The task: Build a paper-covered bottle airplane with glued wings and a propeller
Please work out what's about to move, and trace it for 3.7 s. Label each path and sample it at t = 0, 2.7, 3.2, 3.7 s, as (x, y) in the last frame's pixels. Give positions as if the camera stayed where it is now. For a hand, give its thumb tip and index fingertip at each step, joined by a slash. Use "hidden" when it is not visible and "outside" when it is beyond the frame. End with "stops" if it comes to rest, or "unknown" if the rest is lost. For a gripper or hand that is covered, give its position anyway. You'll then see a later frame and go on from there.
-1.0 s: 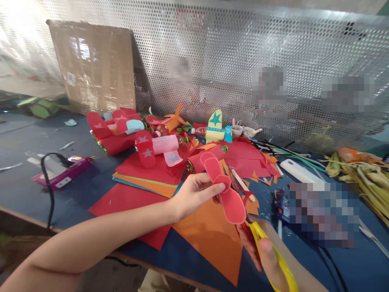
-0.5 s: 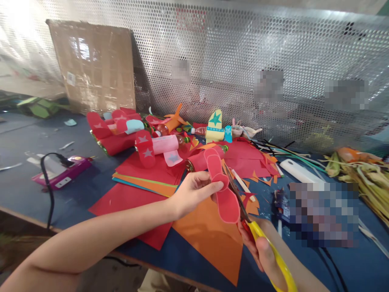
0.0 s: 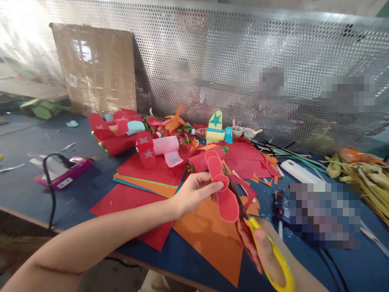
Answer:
red paper propeller: (221, 184) (218, 206) (217, 206) (212, 205)
left hand: (227, 185)/(225, 191) (233, 189)/(234, 205) (233, 190)/(231, 208) (231, 188)/(227, 205)

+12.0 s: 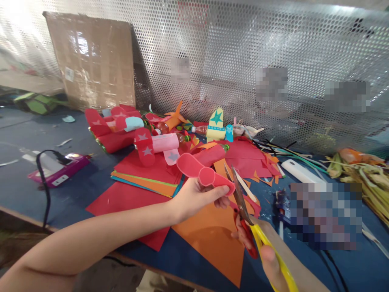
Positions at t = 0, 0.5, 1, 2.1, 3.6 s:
red paper propeller: (207, 176) (208, 171) (208, 168) (223, 193) (234, 208)
yellow and red scissors: hidden (249, 225) (248, 225) (240, 204) (242, 212)
red bottle airplane with orange wings: (210, 155) (210, 155) (210, 155) (210, 155) (202, 150)
left hand: (233, 187)/(231, 192) (234, 189)/(228, 195) (230, 187)/(223, 195) (237, 204)/(230, 215) (194, 149)/(189, 144)

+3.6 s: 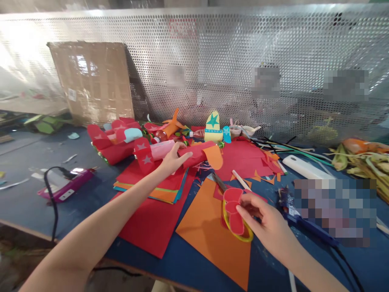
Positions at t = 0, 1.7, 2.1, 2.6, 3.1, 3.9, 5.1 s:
red paper propeller: (234, 209) hidden (267, 181) (263, 189) (251, 202) (239, 210) (218, 241)
red bottle airplane with orange wings: (198, 155) (222, 166) (225, 164) (221, 164) (223, 159) (209, 165) (210, 162)
left hand: (192, 154)/(187, 150) (189, 142)/(202, 148) (213, 174)/(192, 140) (216, 174)/(183, 139) (217, 181)/(218, 175) (217, 174)/(219, 180) (219, 179)/(216, 175)

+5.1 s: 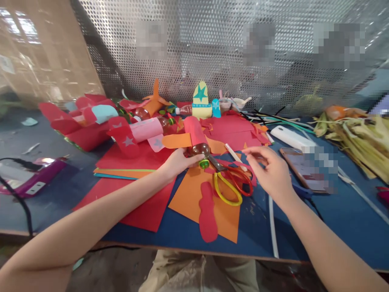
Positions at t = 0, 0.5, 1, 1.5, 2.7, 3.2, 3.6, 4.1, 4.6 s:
red paper propeller: (207, 212) (207, 212) (207, 212) (209, 211) (213, 211) (220, 200) (227, 195) stops
yellow and red scissors: (226, 177) (226, 177) (226, 177) (226, 177) (237, 170) (240, 152) stops
dark blue glue gun: (301, 192) (301, 192) (276, 173) (278, 182) (257, 178) (262, 155) (275, 193) (260, 199) (252, 188)
left hand: (207, 154)/(204, 151) (193, 174)/(194, 163) (197, 197)/(202, 188) (197, 256)/(215, 213) (225, 217)/(229, 186) (213, 226)/(226, 200) (222, 224)/(233, 202) stops
right hand: (250, 154)/(245, 153) (276, 165)/(278, 168) (282, 182)/(277, 171) (283, 194)/(281, 178) (250, 190)/(256, 180) (255, 166)/(256, 156) (262, 197)/(257, 197) (252, 205)/(259, 219) (244, 194)/(264, 215)

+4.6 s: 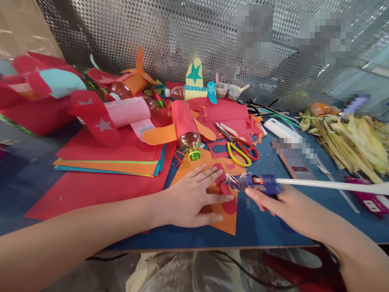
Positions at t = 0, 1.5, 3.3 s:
dark blue glue gun: (258, 184) (258, 187) (248, 190)
left hand: (222, 219)/(233, 198) (222, 220)/(232, 198) (181, 151)/(201, 147)
right hand: (246, 189)/(265, 210) (245, 194)/(271, 217) (232, 191)/(231, 192)

